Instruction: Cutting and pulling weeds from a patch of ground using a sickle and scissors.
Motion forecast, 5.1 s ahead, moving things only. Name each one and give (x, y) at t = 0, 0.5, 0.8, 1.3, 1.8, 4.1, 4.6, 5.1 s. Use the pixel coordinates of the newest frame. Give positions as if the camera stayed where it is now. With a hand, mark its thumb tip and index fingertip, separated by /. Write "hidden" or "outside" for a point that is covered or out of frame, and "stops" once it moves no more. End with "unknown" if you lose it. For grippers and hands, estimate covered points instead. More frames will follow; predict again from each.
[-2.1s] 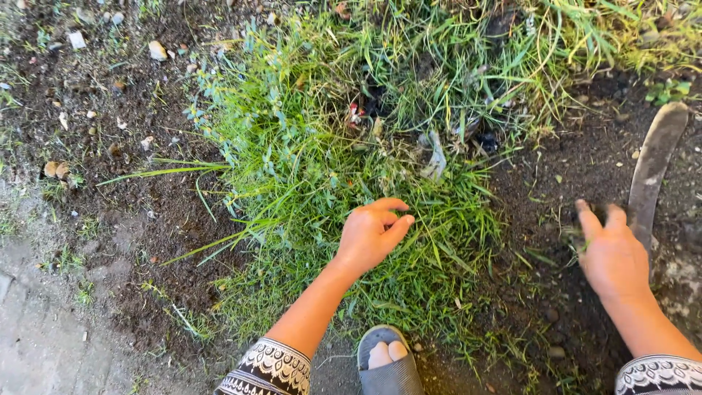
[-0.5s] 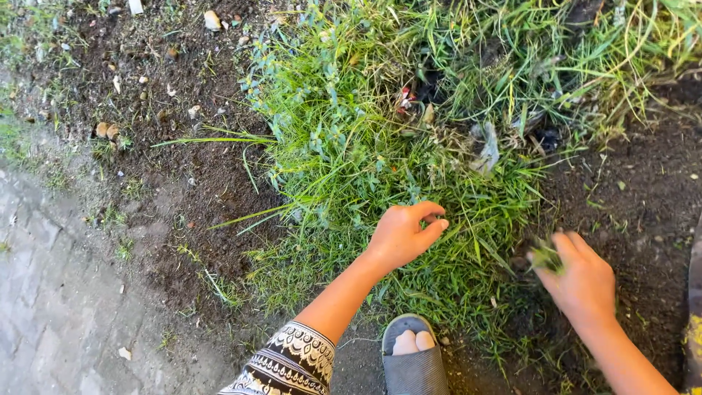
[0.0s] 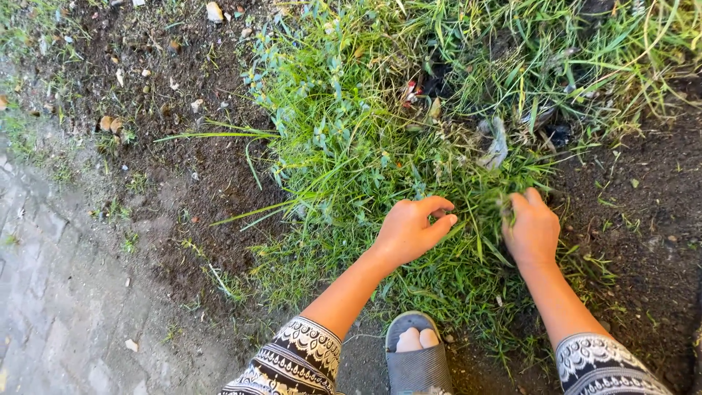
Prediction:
handful of green weeds: (506, 206) (539, 258) (504, 176) (489, 183) (497, 191) hidden (685, 212) (653, 213)
left hand: (453, 221)/(450, 208) (449, 222)/(446, 210) (450, 222)/(447, 209) (444, 223)/(441, 210) (444, 222)/(441, 208) (413, 222)/(400, 233) (447, 213)/(443, 204) (459, 209)/(447, 216)
right hand: (505, 218)/(508, 202) (517, 253)/(545, 262) (498, 195)/(519, 164) (503, 192)/(503, 172) (502, 205)/(513, 207) unknown

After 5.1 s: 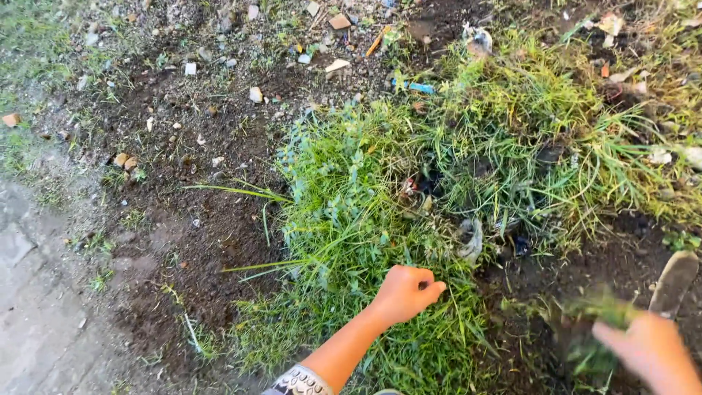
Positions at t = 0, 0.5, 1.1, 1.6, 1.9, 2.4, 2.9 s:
crumpled grey plastic scrap: (471, 239) (471, 239) (471, 239) (471, 239) (471, 239) (507, 226) (530, 226)
left hand: (442, 290)/(431, 294) (441, 293)/(427, 296) (433, 296)/(430, 291) stops
right hand: (598, 331)/(609, 315) (596, 196)/(612, 210) (612, 261)/(608, 253) (614, 244)/(617, 247) (568, 242)/(572, 229) (528, 238)/(525, 241) unknown

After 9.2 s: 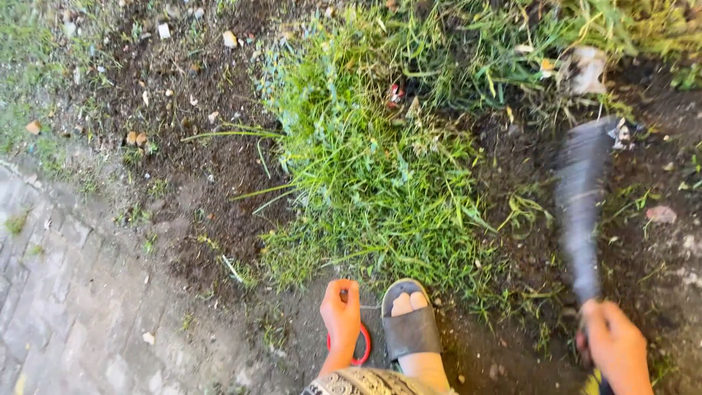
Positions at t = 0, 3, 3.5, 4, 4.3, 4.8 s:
curved metal sickle: (581, 236) hidden hidden hidden (549, 216) (484, 249)
red-handled scissors: (351, 340) (351, 340) (351, 340) (351, 340) (351, 340) (335, 326)
left hand: (356, 284)/(353, 286) (358, 301)/(353, 302) (344, 324)/(338, 328) (343, 350)/(332, 357) (340, 355)/(328, 362) (360, 319)/(348, 320)

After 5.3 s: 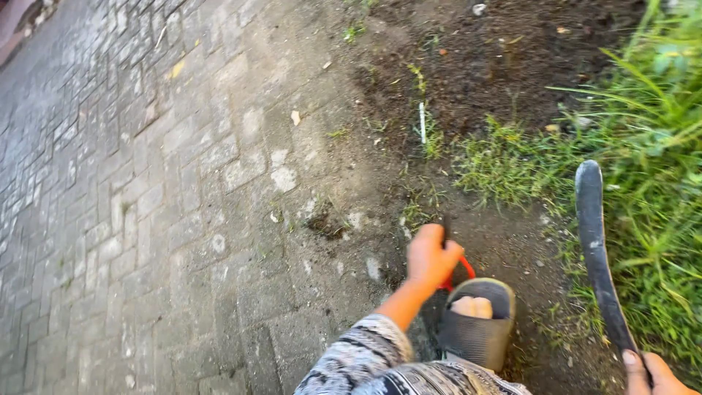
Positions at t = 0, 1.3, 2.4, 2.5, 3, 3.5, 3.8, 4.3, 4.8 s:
curved metal sickle: (599, 274) (549, 251) (545, 254) (600, 221) (540, 236) (550, 222) (540, 231) (553, 180) (610, 202)
red-handled scissors: (450, 258) (374, 268) (366, 250) stops
left hand: (454, 242)/(444, 238) (382, 249)/(365, 238) (496, 180)/(495, 185) (487, 183)/(486, 186) (465, 186)/(459, 190) (450, 190)/(444, 193) (447, 191)/(442, 194) (436, 189)/(431, 194) (433, 192)/(427, 196)
right hand: (628, 350)/(630, 361) (561, 313)/(564, 322) (561, 309)/(562, 314) (582, 297)/(576, 311) (558, 285)/(555, 300) (562, 279)/(559, 290) (545, 277)/(545, 289) (562, 254)/(560, 270) (570, 249)/(569, 267)

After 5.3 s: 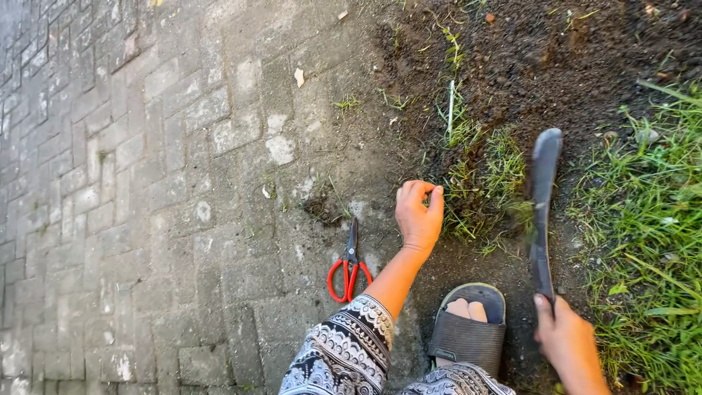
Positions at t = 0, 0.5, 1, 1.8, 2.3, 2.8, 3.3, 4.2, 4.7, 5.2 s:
curved metal sickle: (540, 230) (535, 216) (623, 199) (536, 186) (580, 195) (518, 235) (569, 208) (491, 237) (518, 163) (502, 180)
left hand: (439, 191)/(433, 195) (441, 193)/(434, 195) (439, 192)/(433, 195) (445, 185)/(440, 181) (419, 187)/(413, 184) (435, 193)/(429, 190) (433, 193)/(426, 192) (426, 200)/(419, 199) (411, 202)/(406, 202) (407, 207)/(401, 207)
right hand: (546, 302)/(545, 311) (541, 293)/(538, 299) (563, 257)/(563, 274) (524, 270)/(524, 277) (549, 287)/(548, 290) (531, 298)/(534, 311) (541, 299)/(537, 312) (524, 299)/(538, 303) (519, 248)/(530, 260) (525, 241)/(527, 254)

